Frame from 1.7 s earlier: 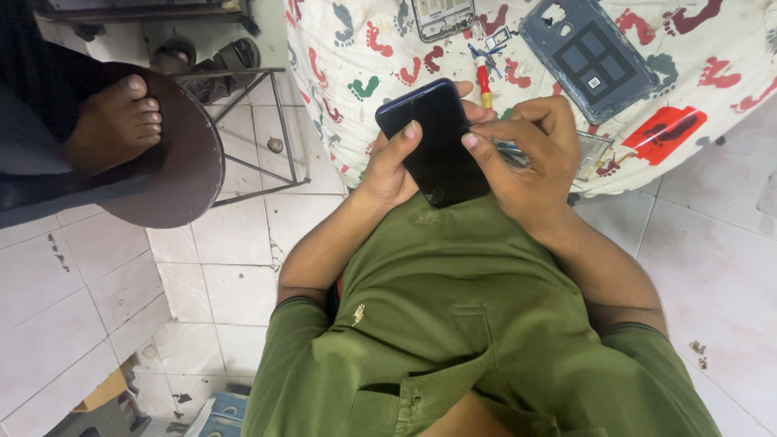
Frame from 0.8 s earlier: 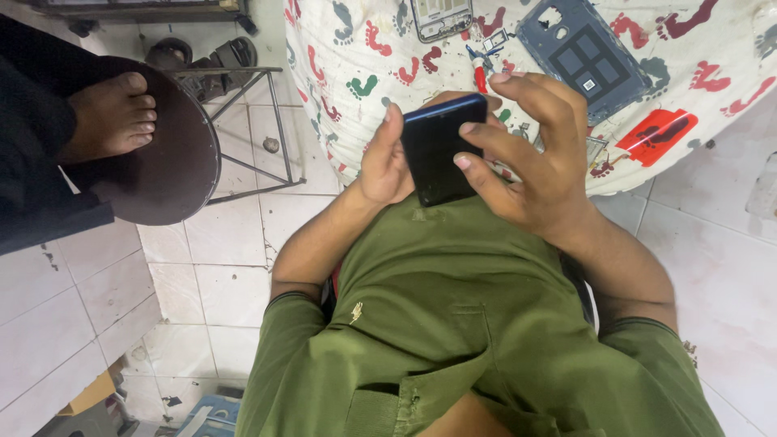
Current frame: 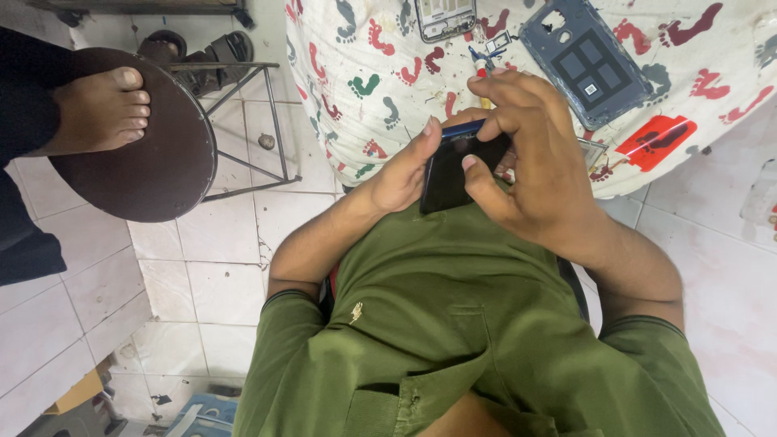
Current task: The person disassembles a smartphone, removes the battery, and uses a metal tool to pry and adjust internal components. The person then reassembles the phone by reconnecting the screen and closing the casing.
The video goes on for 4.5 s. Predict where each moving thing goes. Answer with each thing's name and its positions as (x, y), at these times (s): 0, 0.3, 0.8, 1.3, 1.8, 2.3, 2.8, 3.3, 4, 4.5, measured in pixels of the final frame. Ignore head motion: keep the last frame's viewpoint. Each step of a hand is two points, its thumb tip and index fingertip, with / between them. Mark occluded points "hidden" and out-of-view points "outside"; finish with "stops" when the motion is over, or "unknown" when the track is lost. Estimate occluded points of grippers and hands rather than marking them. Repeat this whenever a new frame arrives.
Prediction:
blue smartphone with loose black screen: (459, 164) (457, 155) (439, 165) (425, 161) (433, 169) (432, 165) (420, 161) (420, 159) (391, 156) (391, 168)
left hand: (425, 117)/(494, 127) (423, 108)/(484, 99) (443, 193)/(480, 117) (403, 167)/(458, 92) (422, 189)/(470, 128) (420, 175)/(471, 116) (384, 147)/(451, 102) (367, 123)/(452, 98) (329, 119)/(415, 93) (330, 131)/(418, 115)
right hand: (469, 159)/(492, 124) (476, 191)/(495, 163) (509, 203)/(537, 162) (470, 167)/(487, 156) (479, 172)/(485, 171) (498, 167)/(496, 172) (484, 178)/(507, 171) (523, 168)/(546, 169) (521, 151)/(523, 143) (536, 157)/(535, 143)

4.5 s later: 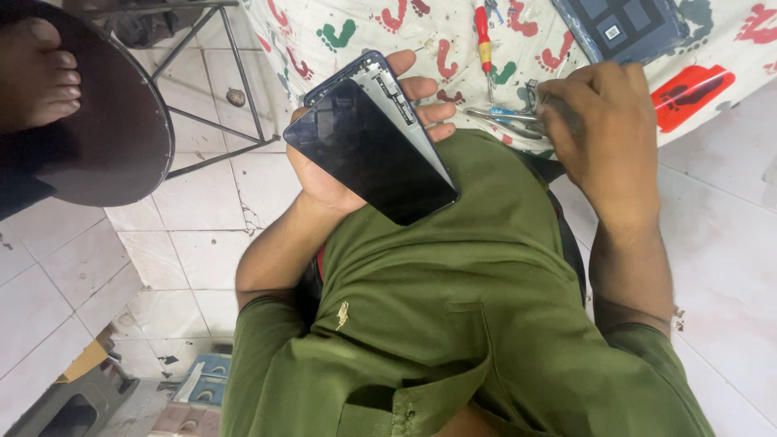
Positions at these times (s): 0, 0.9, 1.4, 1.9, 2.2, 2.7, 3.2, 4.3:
blue smartphone with loose black screen: (374, 140) (368, 143) (368, 143) (363, 146) (363, 145) (367, 146) (367, 145) (387, 165)
metal tweezers: hidden hidden hidden hidden (616, 193) hidden hidden (516, 215)
left hand: (293, 97)/(404, 68) (286, 115)/(375, 48) (289, 113)/(386, 57) (286, 116)/(381, 53) (283, 112)/(382, 55) (290, 101)/(388, 53) (283, 105)/(387, 51) (303, 117)/(423, 70)
right hand: (548, 115)/(548, 97) (547, 147)/(558, 142) (557, 138)/(560, 133) (533, 132)/(535, 111) (544, 132)/(551, 128) (538, 139)/(543, 132) (530, 133)/(535, 126) (482, 197)/(501, 190)

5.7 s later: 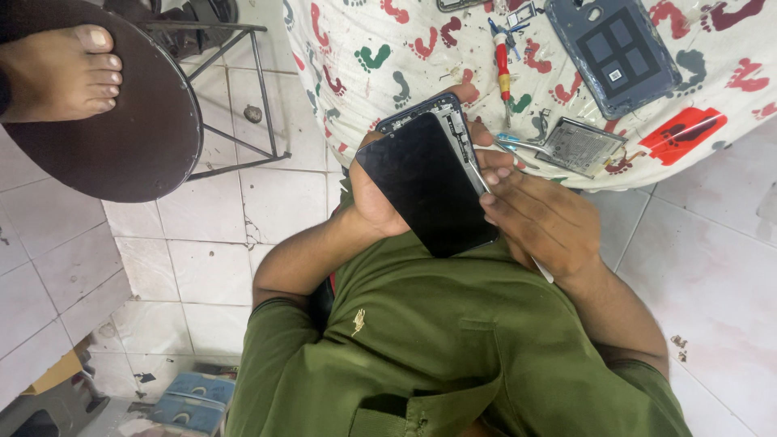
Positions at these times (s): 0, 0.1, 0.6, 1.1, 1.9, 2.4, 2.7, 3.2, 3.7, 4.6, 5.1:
blue smartphone with loose black screen: (431, 176) (431, 175) (428, 178) (430, 189) (408, 171) (404, 173) (402, 174) (407, 190) (413, 195) stops
metal tweezers: (507, 218) (508, 218) (535, 220) (543, 218) (534, 108) (530, 61) (525, 56) (563, 172) (551, 207) (542, 182) (532, 189)
left hand: (371, 114)/(468, 95) (374, 112)/(468, 96) (372, 120)/(484, 115) (381, 159)/(505, 153) (349, 121)/(462, 109) (349, 131)/(458, 112) (344, 133)/(457, 111) (357, 160)/(477, 137) (373, 170)/(494, 150) (381, 169)/(498, 153) (384, 160)/(488, 134)
right hand: (487, 202)/(487, 198) (485, 206)/(486, 203) (507, 207)/(519, 207) (517, 200)/(526, 199) (623, 83)/(592, 90) (516, 65)/(527, 62) (526, 66)/(528, 69) (509, 179)/(518, 163) (482, 189)/(482, 169) (474, 183)/(471, 163) (476, 187)/(477, 175)

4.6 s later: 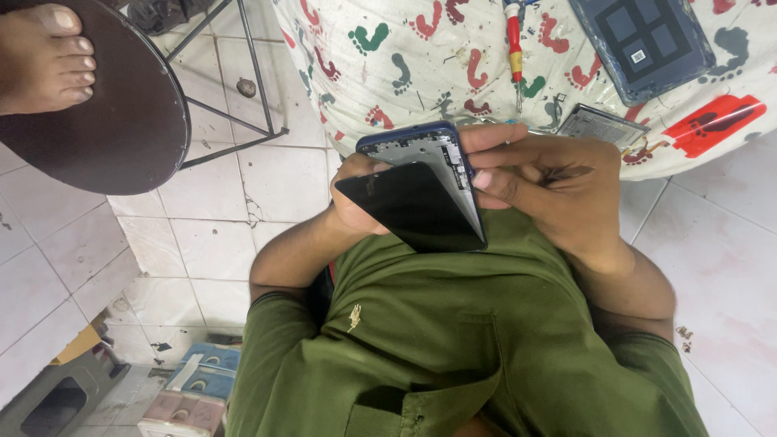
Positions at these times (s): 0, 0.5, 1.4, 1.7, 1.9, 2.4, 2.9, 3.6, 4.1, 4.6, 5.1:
metal tweezers: (559, 174) (546, 181) (552, 171) (543, 175) (541, 177) (550, 184) (505, 235) (502, 194) (523, 213) (531, 224) (536, 229)
left hand: (378, 164)/(510, 139) (382, 153)/(499, 118) (379, 164)/(490, 119) (390, 168)/(490, 134) (389, 174)/(479, 137) (394, 178)/(490, 139) (397, 183)/(507, 137) (410, 134)/(481, 134) (418, 145)/(505, 127) (417, 147)/(503, 130) (419, 140)/(493, 147)
right hand: (483, 173)/(480, 150) (484, 177)/(486, 163) (497, 161)/(497, 156) (491, 167)/(494, 165) (491, 172)/(506, 181) (499, 180)/(497, 166) (492, 197)/(483, 165) (469, 176)/(482, 147) (474, 178)/(486, 145) (475, 187)/(490, 161) (484, 189)/(490, 162)

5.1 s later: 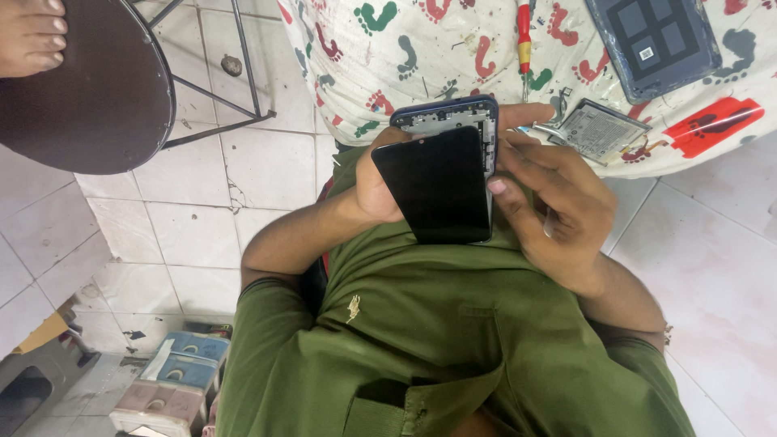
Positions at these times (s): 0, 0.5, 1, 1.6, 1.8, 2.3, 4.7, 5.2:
blue smartphone with loose black screen: (443, 170) (442, 170) (434, 168) (436, 171) (436, 170) (432, 161) (423, 161) (423, 164)
metal tweezers: (549, 222) (543, 221) (629, 200) (577, 200) (557, 194) (579, 60) hidden (637, 78)
left hand: (438, 124)/(514, 135) (425, 113)/(509, 103) (403, 120)/(503, 119) (392, 119)/(495, 108) (397, 116)/(505, 111) (396, 113)/(488, 119) (367, 119)/(472, 128) (365, 131)/(469, 141)
right hand: (495, 180)/(505, 151) (494, 186)/(505, 150) (568, 163)/(581, 144) (530, 127)/(555, 113) (529, 121)/(545, 117) (569, 55)/(571, 46) outside (573, 110)/(568, 119)

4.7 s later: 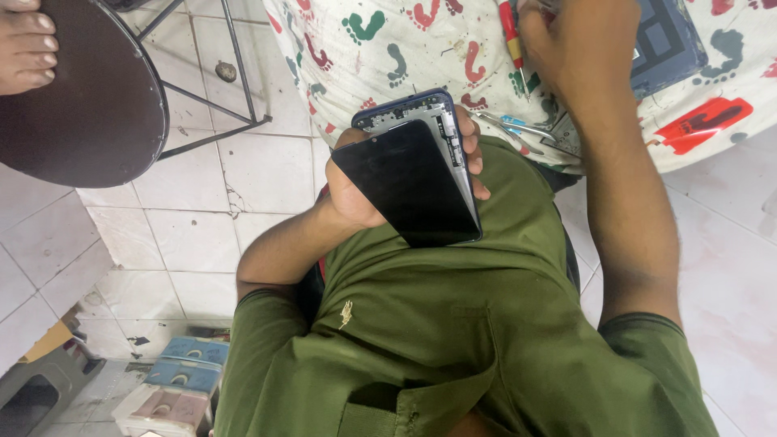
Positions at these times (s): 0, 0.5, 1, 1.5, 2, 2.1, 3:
blue smartphone with loose black screen: (414, 169) (413, 172) (417, 175) (417, 179) (420, 181) (421, 179) (436, 173)
metal tweezers: hidden (623, 81) (559, 147) (542, 154) (539, 132) (533, 121) (494, 104)
tiny blue side button: hidden (548, 110) (487, 166) (475, 175) hidden hidden hidden
left hand: (357, 130)/(461, 135) (355, 142)/(458, 148) (362, 143)/(461, 156) (370, 146)/(465, 156) (380, 150)/(467, 154) (385, 146)/(467, 157) (412, 125)/(475, 145)
right hand: outside/(539, 1) (562, 114)/(557, 123) (498, 174)/(503, 166) (482, 181)/(485, 174) (480, 186)/(493, 172) (486, 185)/(509, 153) (491, 174)/(468, 121)

